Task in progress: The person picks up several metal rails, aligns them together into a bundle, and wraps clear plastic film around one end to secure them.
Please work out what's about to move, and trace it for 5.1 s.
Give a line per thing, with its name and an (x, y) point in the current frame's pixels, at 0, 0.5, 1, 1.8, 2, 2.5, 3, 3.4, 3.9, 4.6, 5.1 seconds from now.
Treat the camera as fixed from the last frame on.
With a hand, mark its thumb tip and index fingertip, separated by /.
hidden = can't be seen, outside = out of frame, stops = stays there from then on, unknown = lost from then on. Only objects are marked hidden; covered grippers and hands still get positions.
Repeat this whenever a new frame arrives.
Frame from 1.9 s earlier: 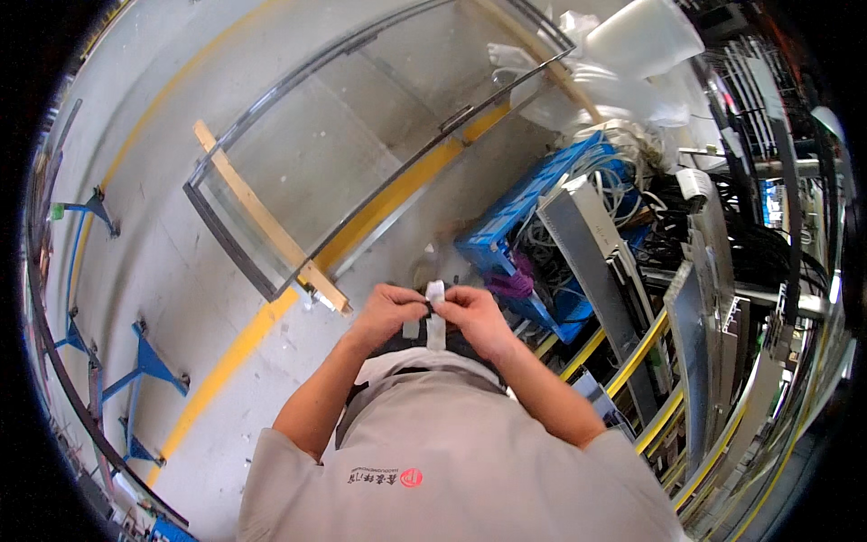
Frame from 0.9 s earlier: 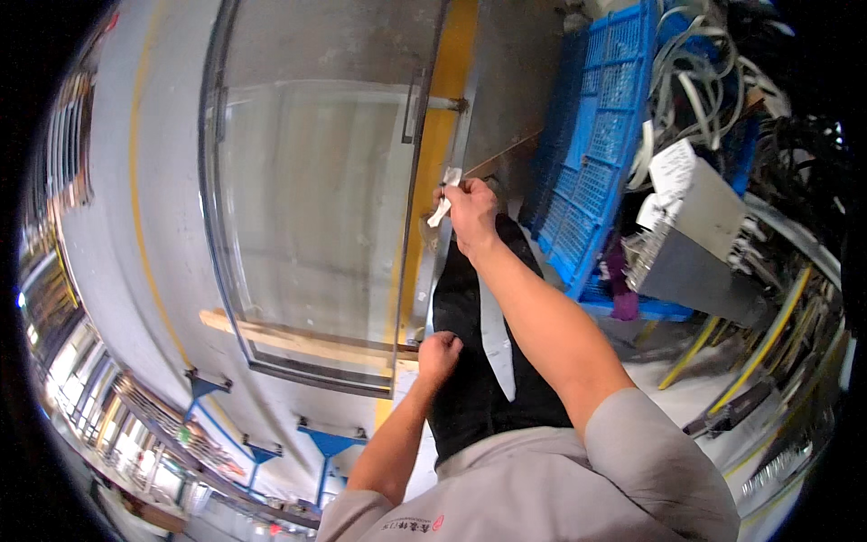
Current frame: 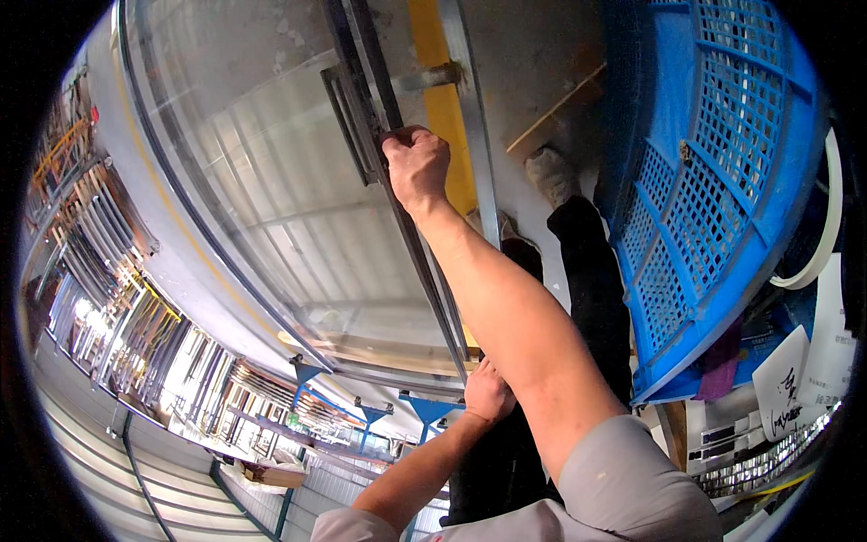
white adhesive label strip: (397, 157) (388, 100) (381, 103) (376, 108) (374, 108) hidden hidden hidden hidden hidden hidden
left hand: (517, 382)/(516, 363) (516, 380)/(513, 364) (517, 374)/(508, 370) (520, 375)/(511, 372) (519, 375)/(509, 374) (518, 375)/(508, 374) (516, 374)/(507, 374) (515, 374)/(506, 374) (514, 374)/(504, 376) (520, 372)/(511, 373) (471, 405)/(477, 400)
right hand: (392, 139)/(393, 142) (398, 118)/(400, 126) (388, 121)/(392, 130) (382, 124)/(383, 131) (373, 134)/(379, 133) (334, 142)/(376, 98) (353, 156)/(403, 110) (361, 199)/(406, 150) (339, 140)/(392, 96) (371, 124)/(396, 113) (587, 326)/(622, 310)

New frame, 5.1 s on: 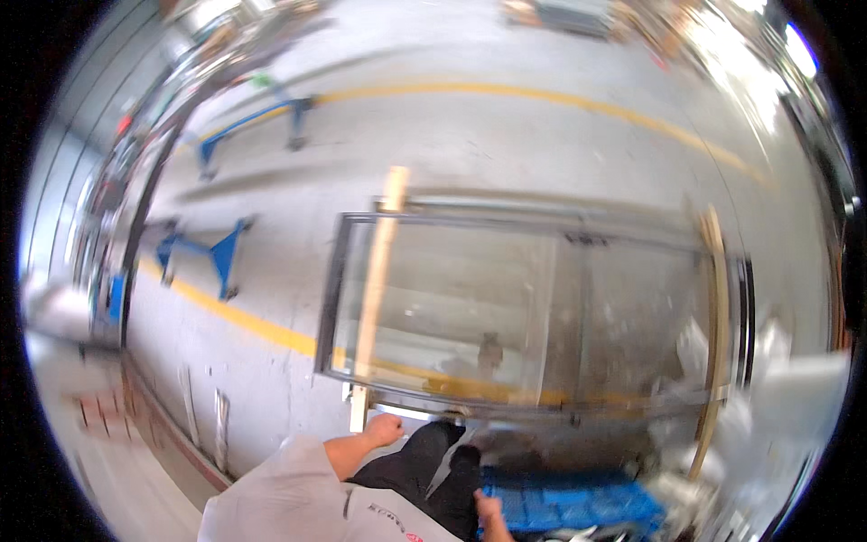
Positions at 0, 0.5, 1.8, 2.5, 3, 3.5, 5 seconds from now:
thin dark metal rail: hidden outside outside (78, 389) (83, 319) (79, 318) (111, 233)
left hand: (401, 428)/(396, 426) (332, 464)/(332, 464) outside (64, 368)/(70, 366) (124, 386)/(126, 386) (95, 357)/(96, 362) (127, 237)/(126, 240)
right hand: (476, 486)/(480, 498) (498, 447)/(504, 442) (207, 374)/(214, 371) (134, 397)/(136, 395) (72, 329)/(76, 333) (83, 340)/(86, 338) (118, 331)/(117, 337)

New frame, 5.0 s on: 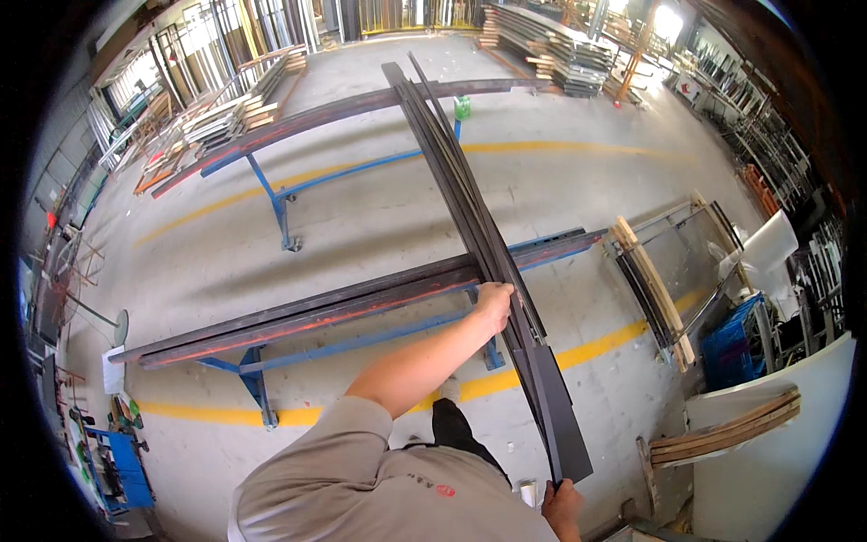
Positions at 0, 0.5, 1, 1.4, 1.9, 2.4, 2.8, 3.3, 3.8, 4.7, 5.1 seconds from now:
thin dark metal rail: (499, 278) (488, 260) (493, 255) hidden hidden hidden hidden hidden hidden hidden hidden
bundle of dark metal rails: (485, 244) (479, 228) (476, 220) (474, 214) (358, 142) stops
left hand: (512, 285)/(517, 290) (512, 285)/(517, 285) (530, 306)/(535, 308) (468, 333)/(464, 341) (318, 411)/(321, 414) (295, 486)/(301, 487) (261, 501)/(266, 500) (193, 496)/(197, 495) (149, 466)/(154, 468) (87, 431)/(88, 439) (80, 429)/(81, 434)
right hand: (547, 485)/(557, 491) (562, 461)/(571, 466) (584, 475)/(593, 476) (587, 440)/(599, 434) (473, 321)/(476, 310) (263, 392)/(259, 380) (206, 415)/(206, 406) (125, 420)/(124, 417) (107, 396)/(109, 392) (93, 358)/(96, 354) (98, 362)/(102, 361)

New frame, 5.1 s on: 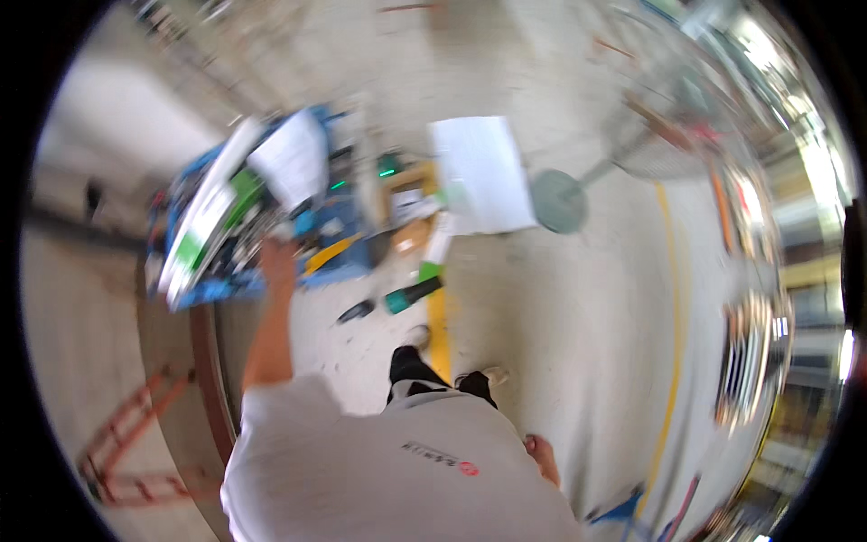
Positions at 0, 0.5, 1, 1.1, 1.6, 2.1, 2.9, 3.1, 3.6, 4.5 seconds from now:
roll of clear plastic film: (280, 234) (647, 422) (684, 465) (689, 481) (671, 522) outside outside outside outside outside
left hand: (300, 245)/(287, 241) (616, 405)/(631, 392) (674, 448)/(666, 449) (680, 469)/(672, 469) (663, 511)/(655, 513) outside outside outside outside outside
right hand: (525, 441)/(527, 437) (634, 410)/(627, 398) (672, 455)/(673, 456) (677, 470)/(673, 471) (658, 519)/(656, 515) outside outside outside outside outside

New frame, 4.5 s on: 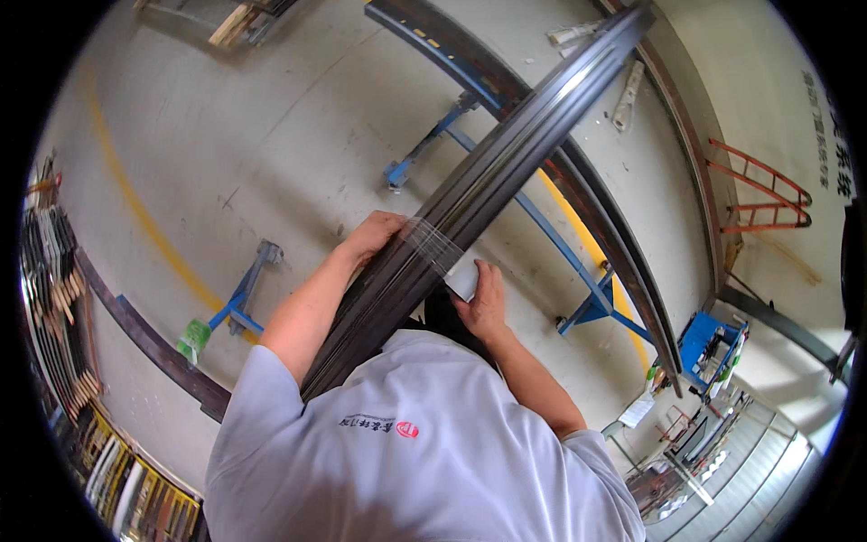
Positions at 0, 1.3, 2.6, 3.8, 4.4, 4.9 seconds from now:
roll of clear plastic film: (463, 278) (406, 210) (386, 211) (397, 212) (416, 236) (441, 256)
left hand: (402, 219)/(410, 227) (404, 242)/(403, 194) (388, 217)/(392, 207) (402, 205)/(411, 215) (418, 210)/(423, 202) (394, 196)/(401, 208)
right hand: (455, 291)/(478, 259) (421, 229)/(432, 181) (408, 243)/(423, 217) (381, 242)/(382, 215) (407, 253)/(447, 207) (430, 265)/(456, 239)

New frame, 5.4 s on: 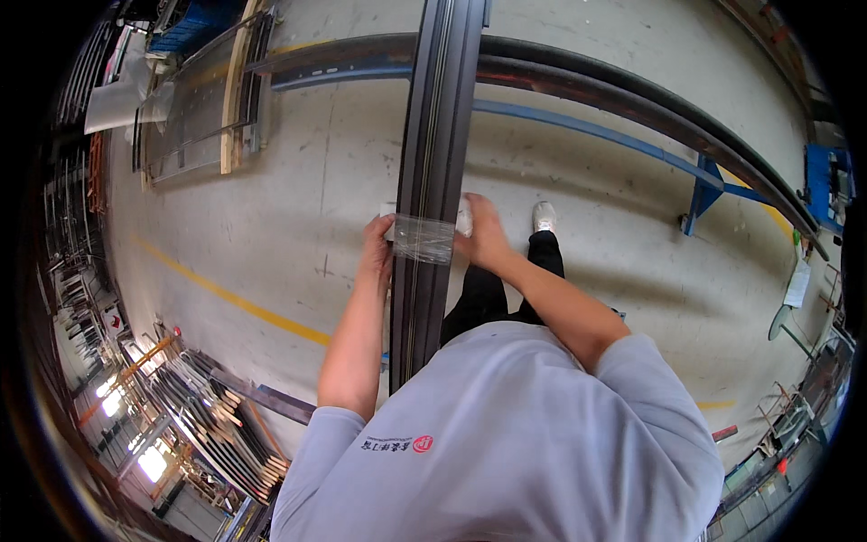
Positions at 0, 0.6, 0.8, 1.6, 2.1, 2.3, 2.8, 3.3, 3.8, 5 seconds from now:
bundle of dark metal rails: (427, 224) (427, 224) (427, 224) (427, 224) (427, 224) (427, 224) (432, 221) (423, 225) (422, 207) (382, 209)
roll of clear plastic film: (463, 218) (424, 244) (492, 242) (385, 220) (383, 219) (388, 227) (475, 239) (466, 236) (459, 199) (433, 166)
left hand: (391, 215)/(402, 213) (371, 216)/(377, 207) (388, 198)/(403, 198) (390, 219)/(397, 205) (397, 232)/(392, 218) (407, 226)/(398, 218) (416, 206)/(407, 212) (411, 204)/(399, 212) (392, 211)/(387, 206) (359, 339)/(365, 324)
right hand: (456, 229)/(467, 197) (437, 264)/(429, 213) (490, 257)/(492, 217) (493, 234)/(502, 206) (429, 265)/(429, 210) (405, 264)/(393, 209) (476, 254)/(476, 214) (470, 248)/(466, 223) (451, 196)/(458, 200) (402, 139)/(402, 142)

